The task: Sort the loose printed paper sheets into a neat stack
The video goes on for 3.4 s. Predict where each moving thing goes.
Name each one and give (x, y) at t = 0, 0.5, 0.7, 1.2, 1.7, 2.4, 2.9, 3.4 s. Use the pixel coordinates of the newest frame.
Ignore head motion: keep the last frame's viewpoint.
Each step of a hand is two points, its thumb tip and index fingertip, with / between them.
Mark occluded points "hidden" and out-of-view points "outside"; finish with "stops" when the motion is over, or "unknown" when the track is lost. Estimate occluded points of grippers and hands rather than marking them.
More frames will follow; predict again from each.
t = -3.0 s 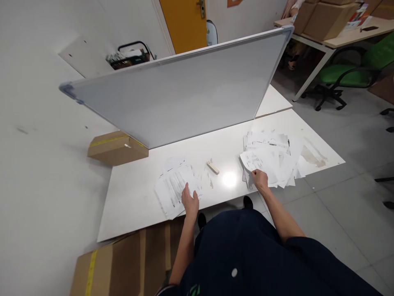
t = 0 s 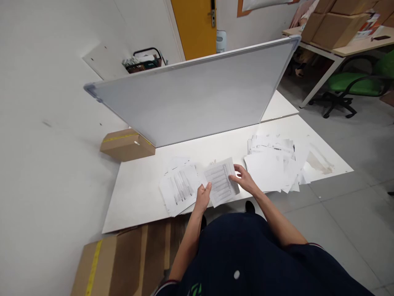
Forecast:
printed paper sheet: (222, 181) (220, 182) (218, 181) (218, 183) (216, 182) (238, 185) (238, 181) (236, 180)
left hand: (211, 183)/(212, 178) (212, 185)/(212, 181) (212, 184)/(212, 182) (211, 187)/(213, 183) (206, 188)/(205, 185) (214, 188)/(215, 185) (216, 183)/(217, 177) (216, 182)/(219, 174)
right hand: (231, 176)/(230, 168) (228, 180)/(226, 179) (228, 179)/(226, 178) (228, 181)/(225, 180) (230, 182)/(228, 182) (248, 180)/(248, 181) (246, 180)/(247, 180) (243, 177)/(244, 177)

